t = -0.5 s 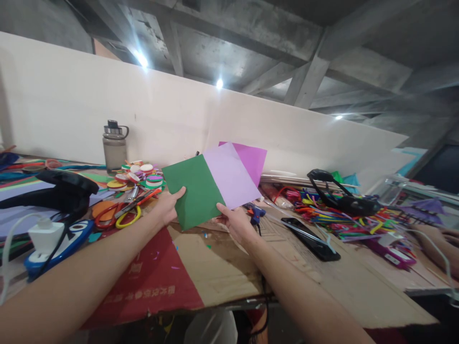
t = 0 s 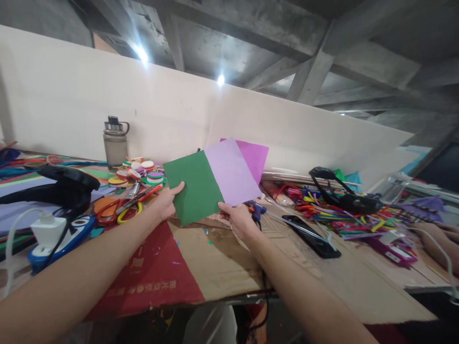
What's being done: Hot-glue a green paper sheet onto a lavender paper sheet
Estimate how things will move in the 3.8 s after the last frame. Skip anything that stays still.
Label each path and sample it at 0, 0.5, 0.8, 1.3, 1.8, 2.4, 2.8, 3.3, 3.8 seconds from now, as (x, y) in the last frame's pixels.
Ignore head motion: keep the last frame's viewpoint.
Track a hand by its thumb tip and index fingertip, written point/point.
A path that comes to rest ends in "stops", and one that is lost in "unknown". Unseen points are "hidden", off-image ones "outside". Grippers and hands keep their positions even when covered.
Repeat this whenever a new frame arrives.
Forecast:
green paper sheet: (194, 187) (197, 191) (192, 192) (195, 199) (192, 206) (194, 211) (192, 217) (194, 208) (201, 202)
lavender paper sheet: (228, 175) (229, 181) (220, 183) (218, 191) (222, 203) stops
left hand: (185, 183)/(188, 179) (189, 187)/(190, 181) (185, 187)/(186, 182) (191, 194)/(192, 190) (179, 189)/(174, 195) (190, 209)/(191, 202) (191, 210)/(191, 201) (191, 207)/(191, 199) (192, 213)/(195, 208)
right hand: (218, 203)/(221, 203) (220, 204)/(225, 200) (213, 206)/(216, 216) (217, 214)/(207, 199) (213, 222)/(203, 219) (210, 227)/(199, 225) (201, 241)/(199, 227) (202, 223)/(201, 225) (217, 200)/(222, 216)

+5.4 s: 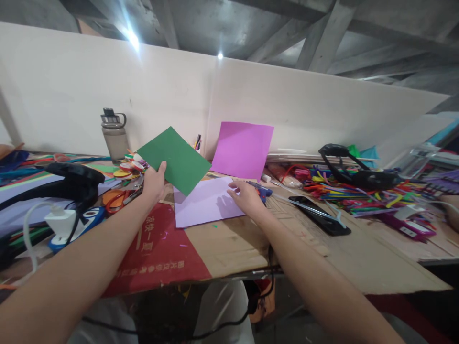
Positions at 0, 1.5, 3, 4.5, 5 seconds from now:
green paper sheet: hidden (186, 178) (200, 189) (204, 184) (203, 185)
blue hot glue gun: (263, 192) (261, 164) (212, 166) (238, 157) (229, 160)
right hand: (229, 190)/(228, 186) (254, 177)/(257, 171) (206, 178)/(205, 175) (229, 165)/(231, 161) (221, 170)/(220, 172)

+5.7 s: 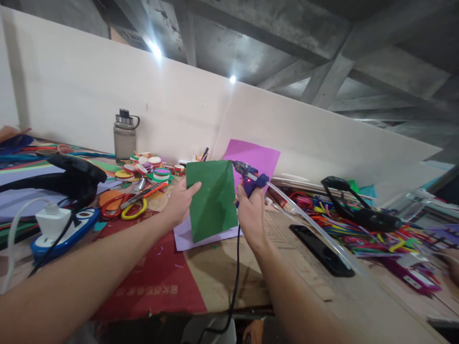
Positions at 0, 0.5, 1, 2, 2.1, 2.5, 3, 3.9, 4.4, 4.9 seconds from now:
green paper sheet: (212, 200) (212, 199) (210, 199) (208, 201) (208, 201) (206, 202) (203, 205) (205, 204) (209, 200) (205, 202)
blue hot glue gun: (250, 177) (251, 176) (240, 178) (233, 180) (231, 180) (226, 182) (219, 186) (224, 184) (239, 181) (225, 183)
right hand: (240, 185)/(241, 181) (241, 184)/(243, 180) (233, 187)/(232, 187) (225, 191)/(225, 196) (224, 192)/(223, 197) (220, 193)/(219, 201) (213, 198)/(213, 197) (217, 197)/(217, 192) (233, 188)/(231, 190) (221, 194)/(220, 196)

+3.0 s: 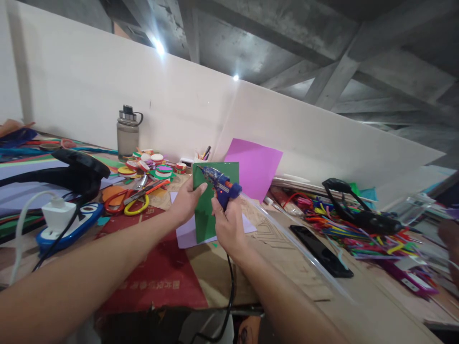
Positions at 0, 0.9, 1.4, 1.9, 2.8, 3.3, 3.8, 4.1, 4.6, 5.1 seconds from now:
green paper sheet: (206, 203) (208, 202) (212, 198) (208, 200) (205, 202) (205, 204) (212, 198) stops
blue hot glue gun: (222, 184) (227, 182) (242, 180) (228, 181) (223, 183) (219, 184) (241, 179) (233, 179) (250, 178) (243, 178)
right hand: (216, 196)/(215, 195) (220, 195)/(220, 191) (236, 187)/(234, 189) (224, 193)/(223, 195) (216, 194)/(215, 194) (215, 197)/(214, 197) (235, 187)/(231, 189) (228, 189)/(223, 193) (242, 184)/(241, 186) (236, 187)/(235, 188)

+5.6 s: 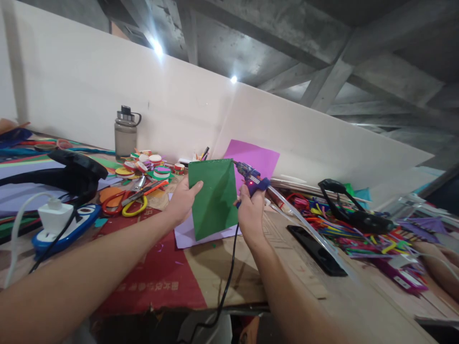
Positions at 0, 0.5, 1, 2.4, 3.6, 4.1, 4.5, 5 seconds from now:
green paper sheet: (213, 198) (213, 198) (210, 199) (212, 201) (205, 203) (207, 202) (211, 199) (205, 203)
blue hot glue gun: (252, 179) (252, 178) (235, 181) (240, 181) (221, 186) (225, 185) (223, 185) (221, 186)
right hand: (244, 184)/(244, 186) (244, 184)/(244, 186) (230, 189)/(228, 192) (232, 189)/(229, 193) (215, 197)/(213, 193) (220, 195)/(217, 194) unknown

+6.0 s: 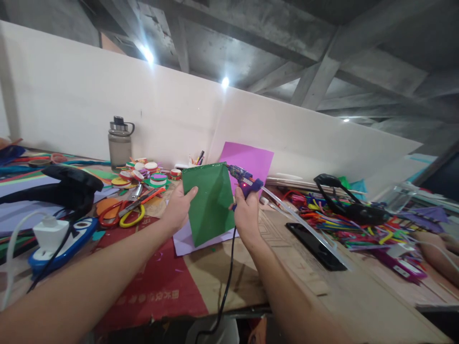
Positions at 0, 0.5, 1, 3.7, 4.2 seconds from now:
green paper sheet: (209, 204) (207, 200) (207, 201) (191, 208) (194, 201)
blue hot glue gun: (245, 181) (244, 180) (246, 179) (255, 211) (255, 211)
left hand: (201, 187)/(199, 178) (199, 185)/(197, 176) (199, 185)/(196, 174) (195, 182)/(191, 172) unknown
right hand: (238, 186)/(238, 187) (237, 186)/(237, 186) (239, 184)/(241, 188) (189, 191)/(183, 196) (209, 184)/(209, 186)

